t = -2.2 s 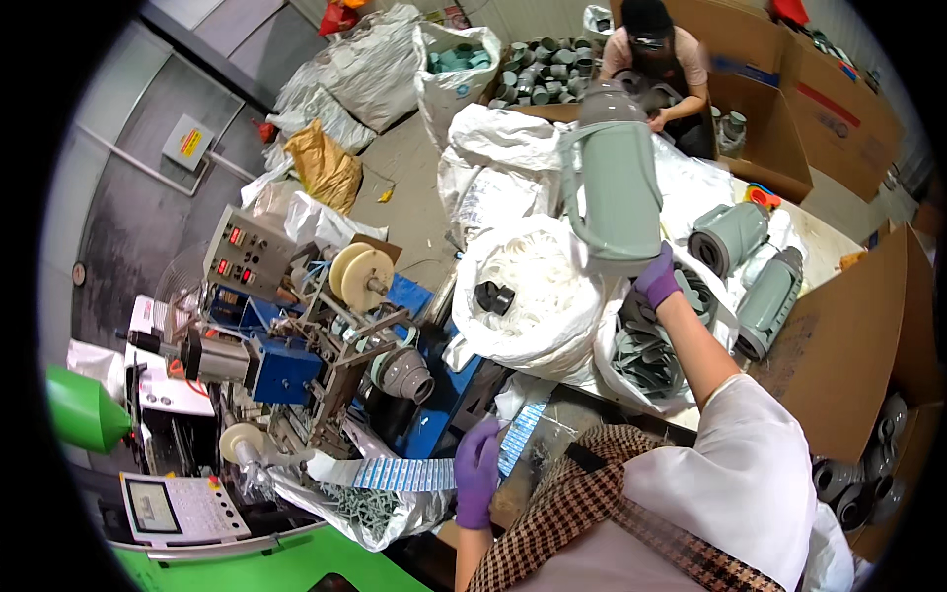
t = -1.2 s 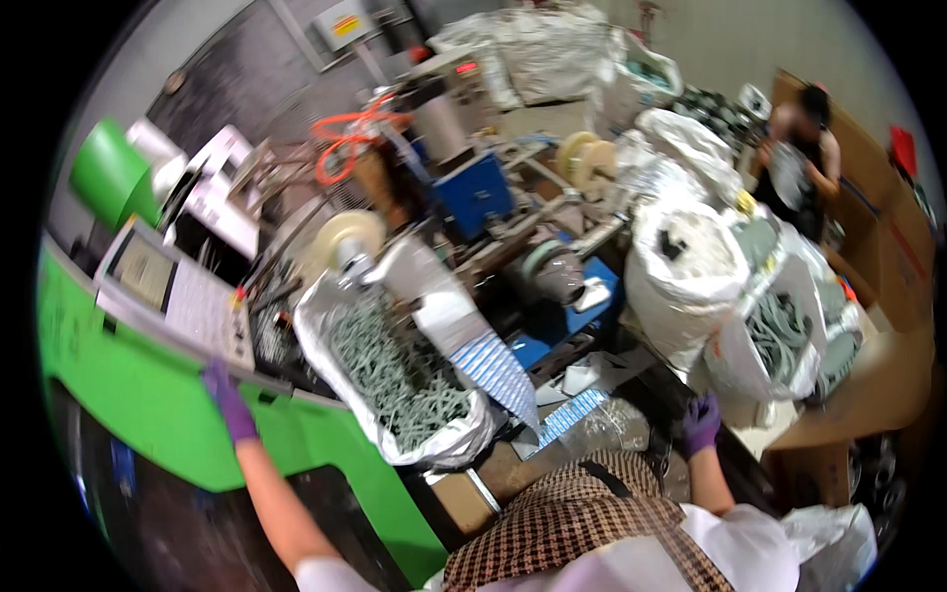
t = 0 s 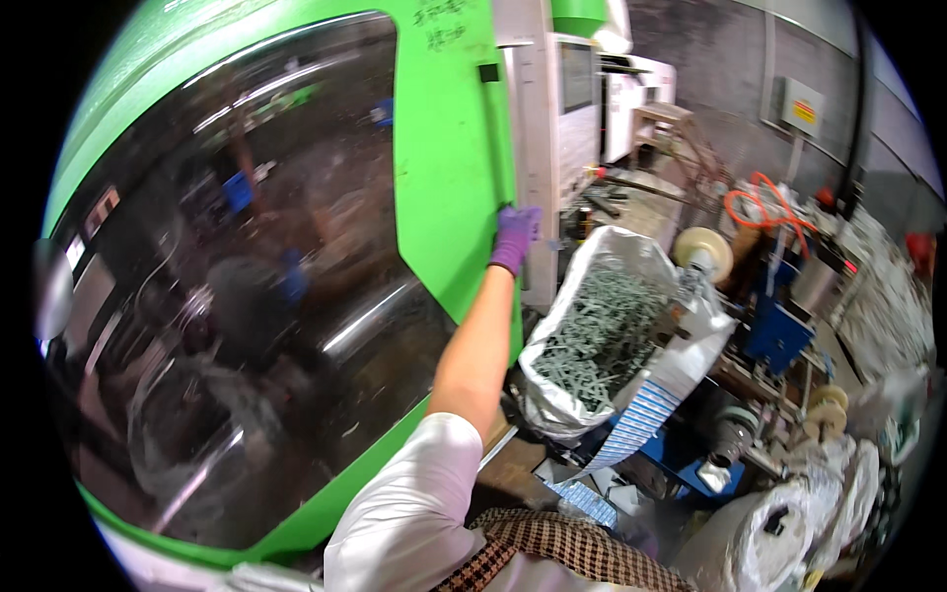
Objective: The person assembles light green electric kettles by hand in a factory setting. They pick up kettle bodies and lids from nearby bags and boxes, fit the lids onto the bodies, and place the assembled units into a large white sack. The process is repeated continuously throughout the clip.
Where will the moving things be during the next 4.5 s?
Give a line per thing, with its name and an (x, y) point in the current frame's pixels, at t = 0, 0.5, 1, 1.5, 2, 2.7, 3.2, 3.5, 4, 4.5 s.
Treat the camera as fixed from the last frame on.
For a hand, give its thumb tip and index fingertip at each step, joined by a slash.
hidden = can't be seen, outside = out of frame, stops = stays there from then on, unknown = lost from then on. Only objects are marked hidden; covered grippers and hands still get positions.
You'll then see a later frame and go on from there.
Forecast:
green sliding machine door: (311, 266) (213, 322) (125, 420) (119, 479) (134, 472) (125, 444) (90, 363) (181, 276) (402, 213) (482, 209)
light green kettle body: hidden hidden hidden hidden (303, 201) (274, 224) (288, 240) (472, 305) (621, 433) (644, 462)
cross-shaped plastic sprue: hidden hidden hidden hidden hidden hidden (337, 231) (492, 316) (631, 438) (642, 477)
left hand: (539, 207)/(536, 211) (384, 320)/(381, 333) (222, 487)/(232, 485) (197, 512)/(213, 507) (205, 472)/(229, 471) (210, 463)/(235, 462) (223, 441)/(250, 443) (314, 377)/(330, 383) (541, 210)/(532, 213) (570, 210)/(551, 198)
right hand: (641, 523)/(638, 522) (586, 437)/(584, 439) (531, 446)/(534, 446) (437, 379)/(429, 380) (357, 299)/(350, 295) (292, 197)/(304, 197) (318, 268)/(326, 258) (496, 357)/(501, 350) (609, 483)/(624, 477) (604, 501)/(618, 498)

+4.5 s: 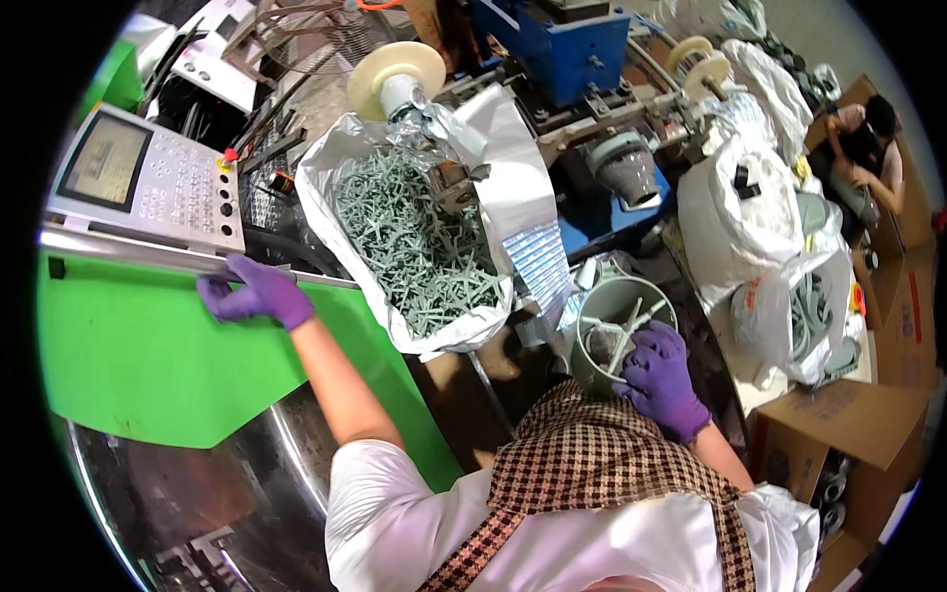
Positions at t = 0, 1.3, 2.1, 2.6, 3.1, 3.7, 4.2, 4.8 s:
green sliding machine door: (207, 422) (296, 559) stops
light green kettle body: (618, 337) (725, 293) (680, 332) (671, 392) (647, 404) (745, 420) (774, 492) (777, 493)
grey domed kettle lid: hidden hidden hidden hidden hidden hidden (830, 485) (804, 442)
small blue and white sticker: hidden hidden hidden (506, 276) (659, 305) (733, 326) hidden hidden
strip of blue and white labels: (530, 237) (530, 237) (526, 261) (539, 266) (561, 286) stops
left hand: (243, 244)/(220, 262) (508, 240)/(463, 217) (499, 276)/(490, 266) (514, 274)/(511, 264) (657, 303)/(657, 299) (742, 327)/(727, 285) (812, 493)/(815, 488) (803, 449)/(806, 442)
right hand: (624, 389)/(632, 376) (750, 263)/(752, 265) (672, 382)/(682, 369) (630, 451)/(646, 442) (613, 476)/(617, 470) (692, 490)/(702, 482) (766, 502)/(767, 498) (756, 499)/(767, 487)

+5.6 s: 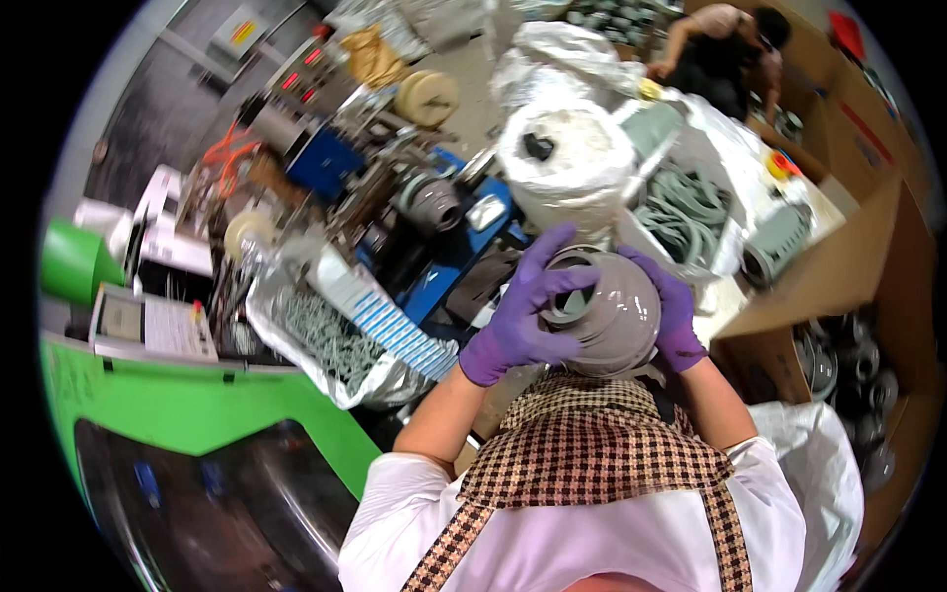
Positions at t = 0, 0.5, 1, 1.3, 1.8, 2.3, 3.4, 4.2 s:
light green kettle body: (607, 363) (448, 329) (446, 318) (473, 300) (502, 283) (523, 285) (447, 382) (436, 226)
grey domed kettle lid: (599, 311) (375, 222) (379, 225) (405, 204) (434, 193) (459, 205) (416, 449) (459, 268)
light green kettle with grey top: (429, 201) (429, 201) (429, 201) (429, 201) (429, 201) (429, 201) (437, 206) (531, 261)
left hand: (581, 316)/(580, 261) (349, 171)/(357, 173) (364, 183)/(371, 192) (390, 168)/(390, 181) (411, 164)/(410, 171) (451, 167)/(447, 164) (431, 472)/(409, 440) (458, 284)/(444, 252)
right hand: (625, 285)/(626, 248) (471, 216)/(466, 223) (452, 178)/(443, 205) (470, 164)/(465, 196) (486, 152)/(476, 183) (452, 155)/(429, 150) (461, 229)/(467, 198) (597, 267)/(588, 241)

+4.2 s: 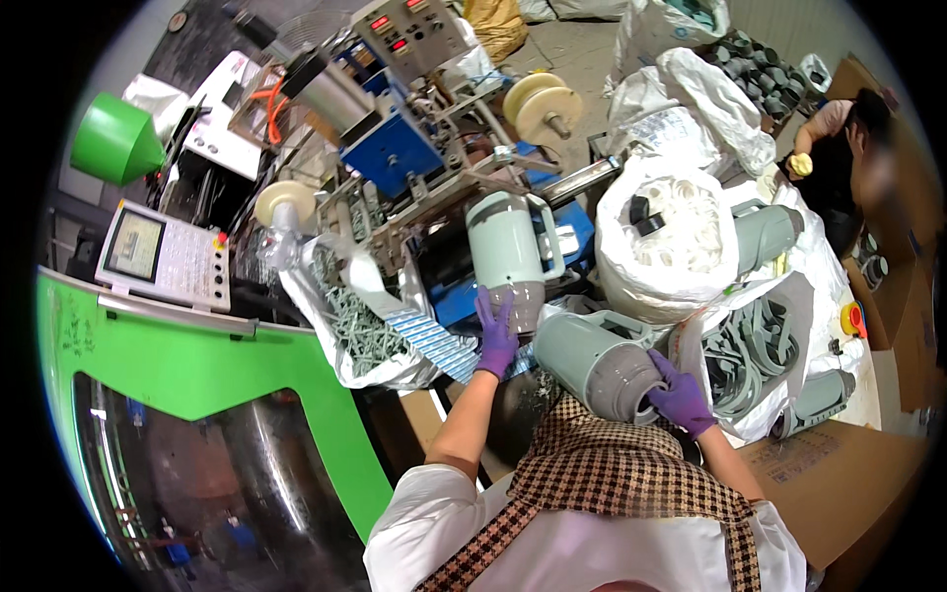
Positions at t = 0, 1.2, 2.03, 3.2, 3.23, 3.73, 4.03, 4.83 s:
light green kettle body: (507, 244) hidden (492, 210) stops
grey domed kettle lid: (516, 305) hidden (508, 230) stops
light green kettle with grey top: (595, 367) (590, 334) (658, 338) (533, 449) (523, 461) (507, 557) (608, 500) (630, 504)
light green arched carry handle: hidden hidden (743, 192) (592, 299) (576, 344) outside outside (588, 565)
left hand: (509, 320)/(507, 287) (530, 263)/(536, 242) (650, 199)/(654, 184) (503, 380)/(506, 371) (493, 400)/(500, 389) (418, 478)/(455, 460) (707, 467)/(726, 446) (722, 447)/(731, 437)
right hand: (652, 388)/(656, 351) (733, 383)/(733, 370) (769, 250)/(776, 210) (634, 419)/(653, 350) (611, 453)/(632, 394) outside outside (657, 580)/(667, 578)

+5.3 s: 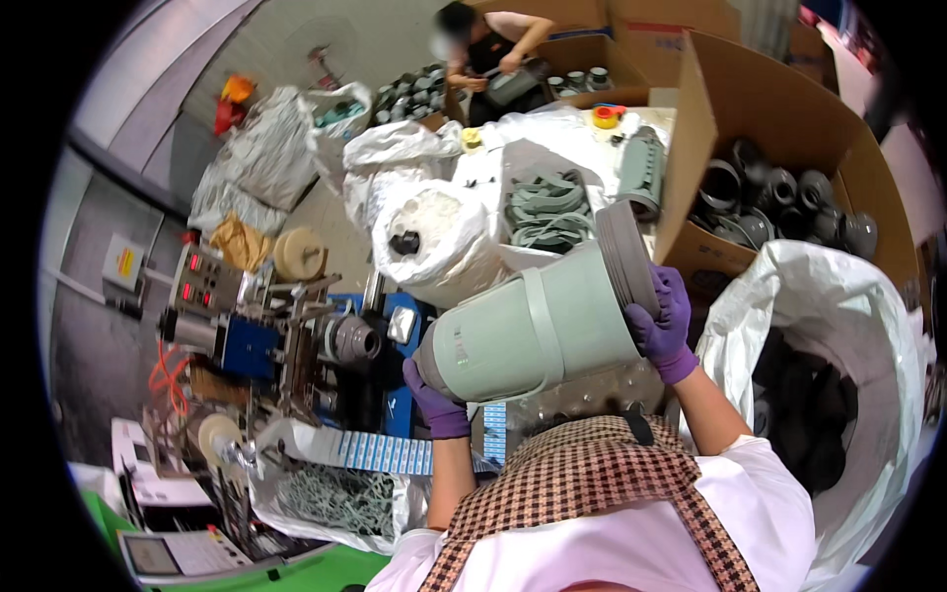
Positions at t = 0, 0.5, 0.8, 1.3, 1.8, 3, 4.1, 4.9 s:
green sliding machine door: (281, 574) (281, 574) (281, 574) (281, 574) (281, 574) outside outside hidden
light green kettle with grey top: (525, 326) (414, 353) (466, 273) (604, 113) (574, 134) (574, 134) (574, 134) hidden
light green arched carry handle: (545, 326) (416, 344) (501, 322) (616, 160) (550, 127) hidden hidden hidden
grey round kettle base: (627, 263) (486, 293) (581, 265) (625, 170) (538, 137) hidden hidden hidden
left hand: (405, 361)/(424, 338) (322, 417)/(328, 395) (356, 298)/(347, 270) (514, 260)/(514, 248) (444, 382)/(441, 373) (208, 563)/(221, 567) outside unknown
right hand: (635, 307)/(644, 272) (536, 331)/(518, 294) (578, 245)/(557, 247) (653, 149)/(635, 149) (539, 189)/(539, 176) (540, 394)/(549, 394) (515, 354)/(520, 352) (459, 562)/(462, 567)

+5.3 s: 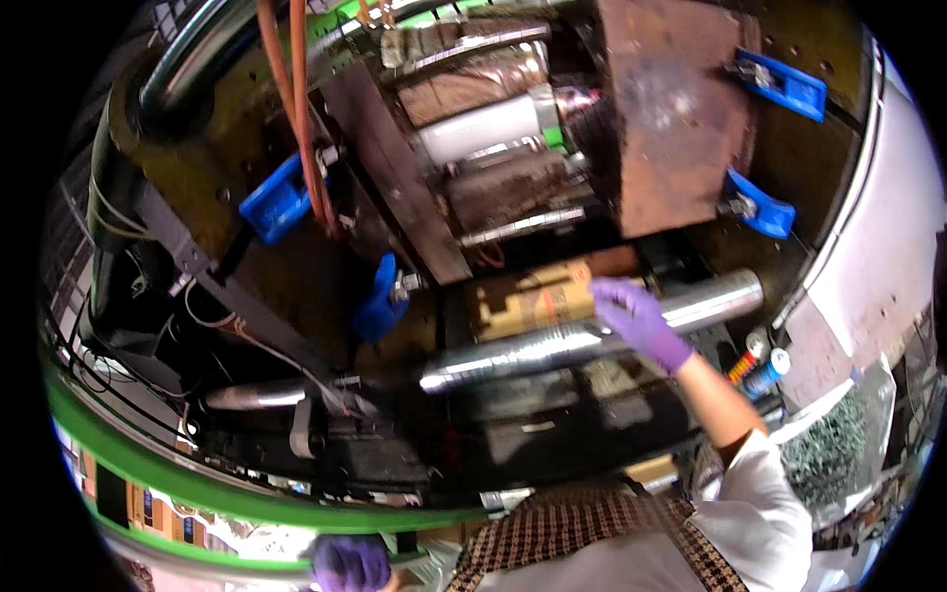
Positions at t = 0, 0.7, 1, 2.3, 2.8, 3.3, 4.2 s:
green sliding machine door: (222, 518) (210, 511) (205, 448) (840, 355) hidden hidden hidden
light green kettle body: (484, 130) (536, 140) (723, 324) outside hidden outside hidden
cross-shaped plastic sprue: hidden (585, 145) (725, 348) outside outside (770, 568) hidden
left hand: (294, 580)/outside (335, 588)/outside outside (928, 350)/(921, 314) outside (797, 559)/(801, 573) (778, 562)/(791, 556)
right hand: (600, 306)/(594, 285) (549, 177)/(563, 170) (679, 398)/(687, 389) outside outside unknown

